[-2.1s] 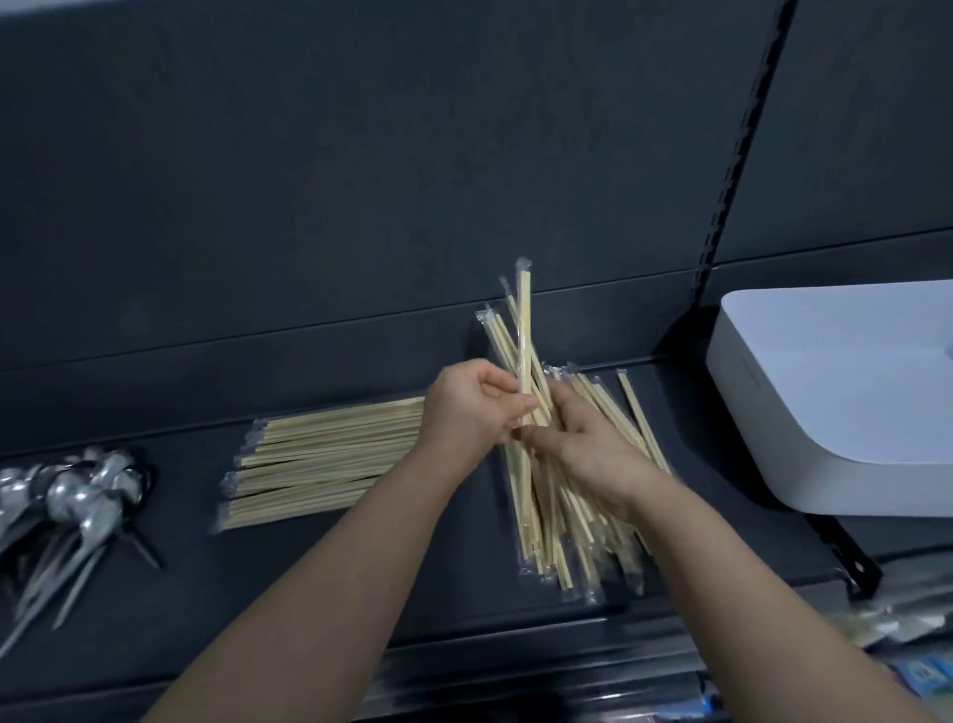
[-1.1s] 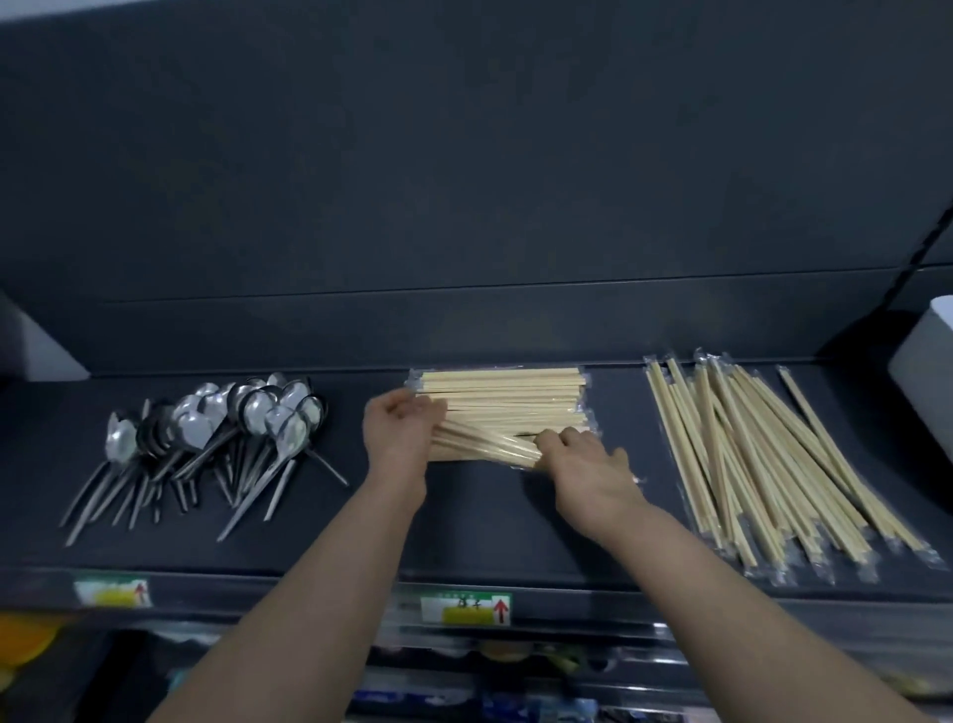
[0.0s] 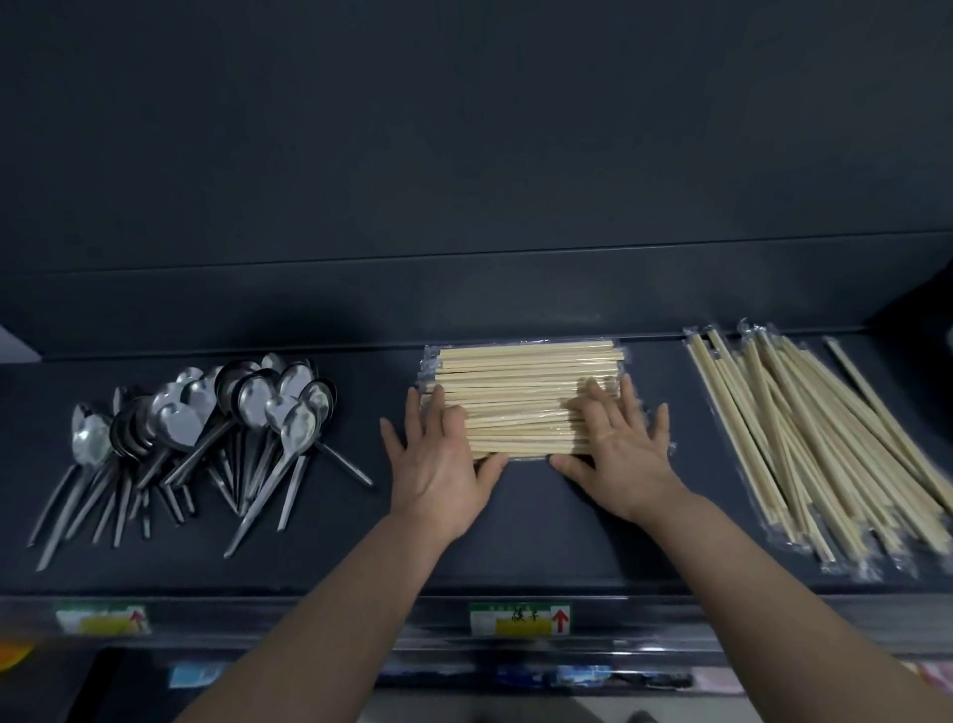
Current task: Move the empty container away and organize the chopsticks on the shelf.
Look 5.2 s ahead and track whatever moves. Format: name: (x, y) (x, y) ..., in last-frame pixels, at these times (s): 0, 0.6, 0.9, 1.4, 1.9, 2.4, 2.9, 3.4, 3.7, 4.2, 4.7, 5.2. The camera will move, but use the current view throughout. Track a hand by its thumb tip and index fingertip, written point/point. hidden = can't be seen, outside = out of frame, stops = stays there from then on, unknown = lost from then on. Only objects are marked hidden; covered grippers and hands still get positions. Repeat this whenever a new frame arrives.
bundle of wrapped wooden chopsticks: hidden hidden hidden (765, 433) (770, 421) (792, 318) (817, 359) (647, 389) (543, 459) (546, 487) hidden hidden
left hand: (509, 447)/(459, 411) (500, 425)/(474, 384) (571, 411)/(581, 402) (763, 408)/(752, 402) (778, 394)/(766, 404) (806, 322)/(805, 312) (896, 358)/(873, 312) (648, 333)/(614, 326) (462, 443)/(429, 426) (456, 443)/(443, 419) (525, 480)/(488, 422) (561, 445)/(559, 410)
right hand: (547, 449)/(565, 394) (549, 432)/(552, 382) (653, 431)/(632, 406) (845, 441)/(832, 421) (847, 430)/(833, 426) (804, 436)/(762, 375) (774, 428)/(763, 404) (691, 450)/(692, 428) (596, 473)/(572, 429) (573, 508)/(641, 410) (568, 507)/(573, 426) (628, 470)/(614, 431)

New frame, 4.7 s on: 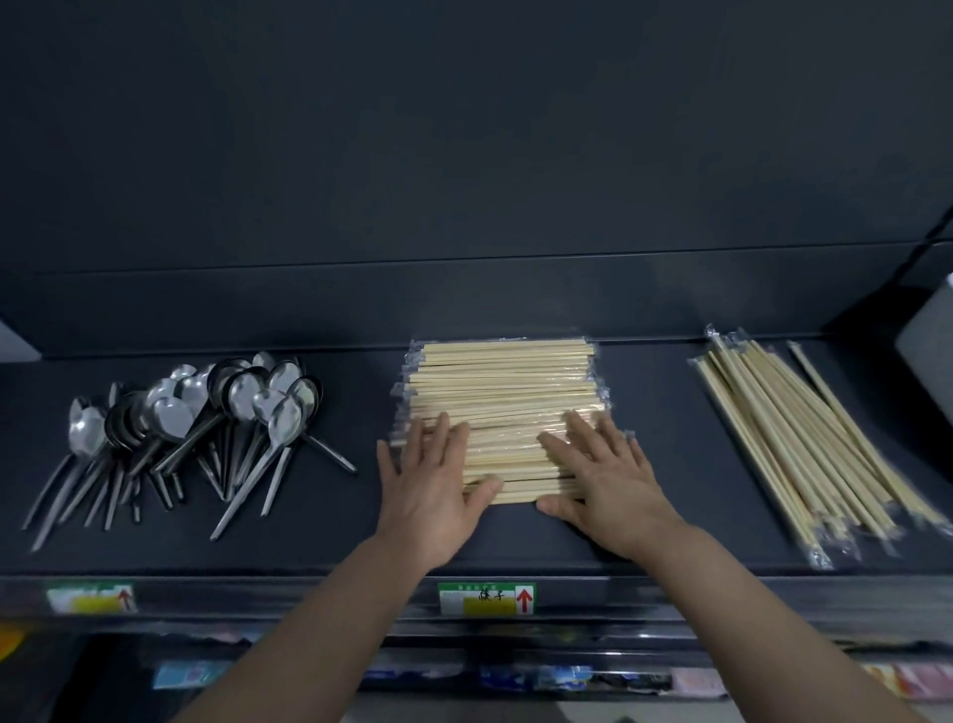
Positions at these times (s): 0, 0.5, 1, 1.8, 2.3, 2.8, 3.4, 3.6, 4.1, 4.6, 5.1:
bundle of wrapped wooden chopsticks: hidden hidden (765, 447) (744, 391) (795, 354) (718, 365) (509, 497) (517, 514) hidden hidden hidden
left hand: (495, 469)/(463, 416) (528, 437)/(528, 405) (746, 426)/(740, 433) (794, 364)/(738, 367) (836, 355)/(822, 325) (764, 317)/(731, 303) (431, 483)/(428, 466) (452, 480)/(431, 437) (441, 464)/(387, 425) (438, 443)/(387, 412) (444, 418)/(404, 390)
right hand: (534, 495)/(542, 420) (591, 461)/(579, 425) (834, 464)/(835, 422) (829, 427)/(813, 391) (753, 411)/(747, 381) (719, 423)/(731, 417) (543, 524)/(558, 442) (538, 537)/(597, 432) (515, 509)/(615, 411) (540, 455)/(612, 396) (554, 430)/(600, 389)

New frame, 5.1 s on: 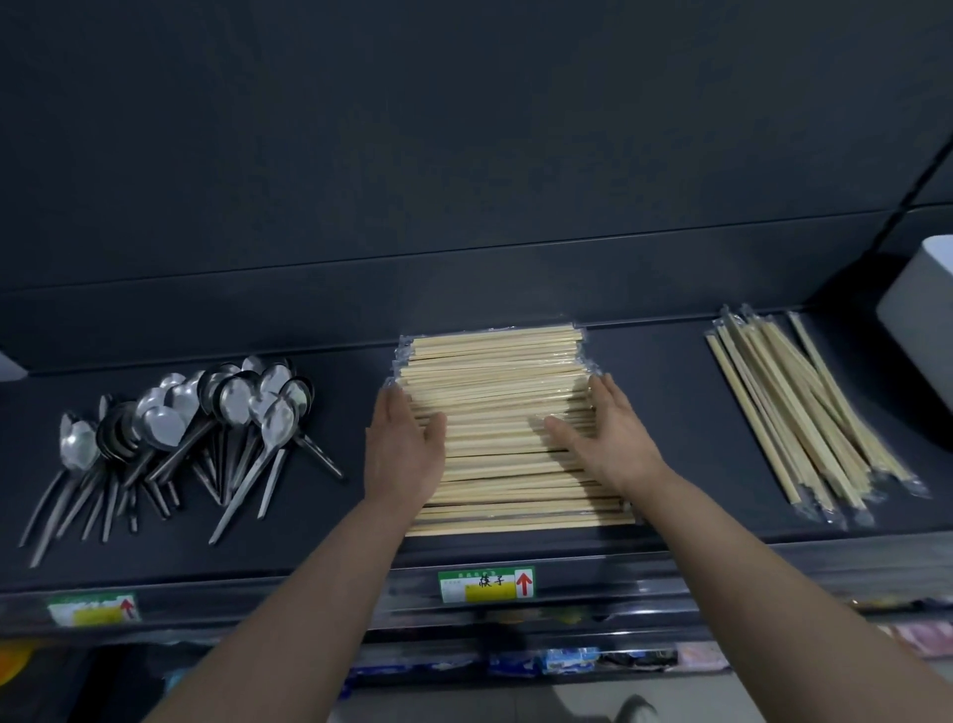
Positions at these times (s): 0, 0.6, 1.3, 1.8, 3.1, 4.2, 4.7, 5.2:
bundle of wrapped wooden chopsticks: hidden (769, 412) (800, 411) (805, 260) (494, 503) hidden hidden hidden
left hand: (436, 410)/(395, 385) (690, 397)/(691, 384) (806, 375)/(793, 387) (832, 276)/(820, 267) (403, 476)/(408, 442) (434, 415)/(385, 385) (506, 388)/(504, 367) (701, 387)/(705, 376)
right hand: (545, 415)/(589, 372) (814, 412)/(811, 374) (843, 430)/(861, 368) (777, 344)/(777, 310) (532, 518)/(556, 438) (567, 406)/(610, 364) (635, 393)/(627, 371) (804, 415)/(840, 382)

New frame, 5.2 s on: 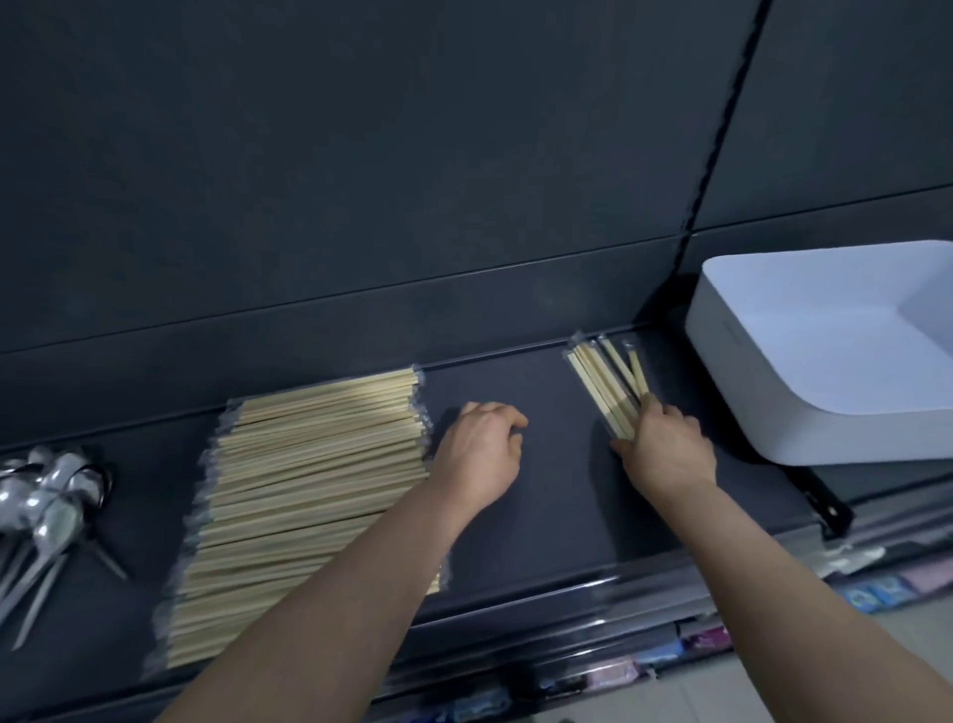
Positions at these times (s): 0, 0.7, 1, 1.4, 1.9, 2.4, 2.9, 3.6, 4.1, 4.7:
bundle of wrapped wooden chopsticks: (631, 417) (581, 406) (573, 331) (545, 368) (336, 479) hidden hidden hidden hidden hidden
left hand: (514, 426)/(523, 413) (586, 381)/(556, 372) (615, 301)/(614, 277) (572, 317)/(580, 323) (249, 474)/(236, 458) (213, 497)/(215, 477) (224, 481)/(206, 462) (253, 443)/(246, 414) (295, 560)/(283, 482) (211, 561)/(228, 525)
right hand: (617, 440)/(649, 404) (579, 428)/(586, 423) (546, 412)/(543, 373) (541, 425)/(536, 404) (392, 478)/(369, 459) (359, 481)/(383, 435) (369, 450)/(402, 406) (349, 451)/(371, 405) (314, 535)/(333, 471) (291, 540)/(272, 505)

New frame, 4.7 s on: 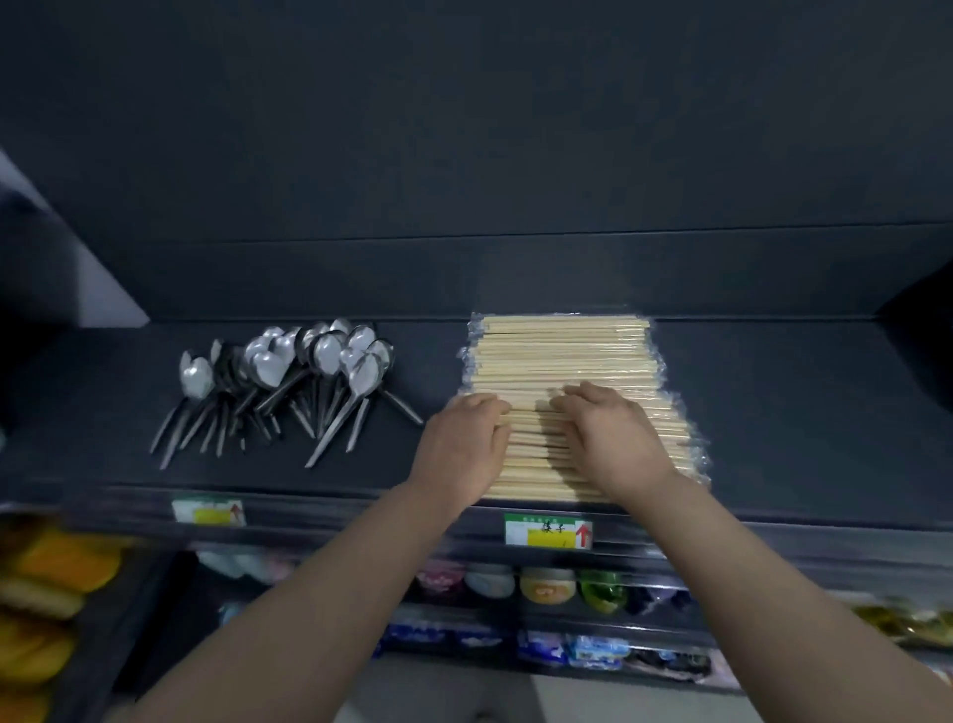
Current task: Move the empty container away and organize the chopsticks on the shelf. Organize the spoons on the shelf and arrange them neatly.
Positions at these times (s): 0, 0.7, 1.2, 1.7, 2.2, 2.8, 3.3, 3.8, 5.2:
small stack of metal spoons: hidden hidden (177, 396) (177, 396) (238, 379) (267, 405) (253, 367) (214, 359) (256, 353)
left hand: (508, 419)/(511, 399) (257, 461)/(262, 445) (147, 397)/(147, 375) (201, 382)/(203, 346) (257, 371)/(266, 346) (271, 370)/(267, 373) (265, 335)/(268, 335) (235, 324)/(227, 338) (275, 308)/(280, 302)
right hand: (570, 420)/(548, 392) (369, 422)/(356, 404) (233, 398)/(237, 371) (223, 394)/(234, 354) (285, 382)/(298, 351) (311, 386)/(307, 374) (295, 374)/(294, 362) (221, 353)/(246, 343) (292, 353)/(283, 369)

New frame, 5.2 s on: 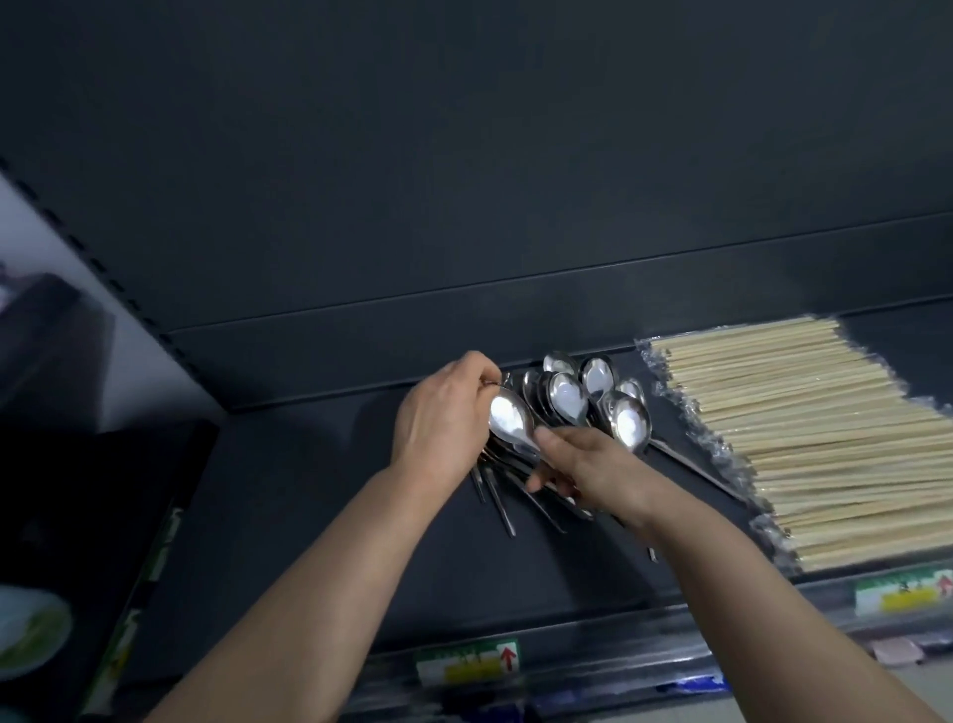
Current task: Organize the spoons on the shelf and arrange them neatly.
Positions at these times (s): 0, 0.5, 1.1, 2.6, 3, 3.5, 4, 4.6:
small stack of metal spoons: (536, 447) (367, 479) (328, 463) (339, 458) stops
small stack of metal spoons: hidden (523, 461) (523, 461) (527, 462) (492, 441) (394, 475) (346, 468) (345, 454)
left hand: (493, 379)/(493, 370) (304, 466)/(312, 469) (281, 453)/(280, 454) (483, 415)/(471, 441) (433, 399)/(435, 401) (328, 462)/(329, 465) (281, 470)/(276, 473) (285, 450)/(273, 440)
right hand: (536, 432)/(519, 454) (425, 484)/(403, 482) (380, 457)/(359, 430) (557, 463)/(545, 452) (499, 443)/(500, 435) (417, 474)/(410, 467) (387, 454)/(374, 447) (359, 454)/(357, 429)

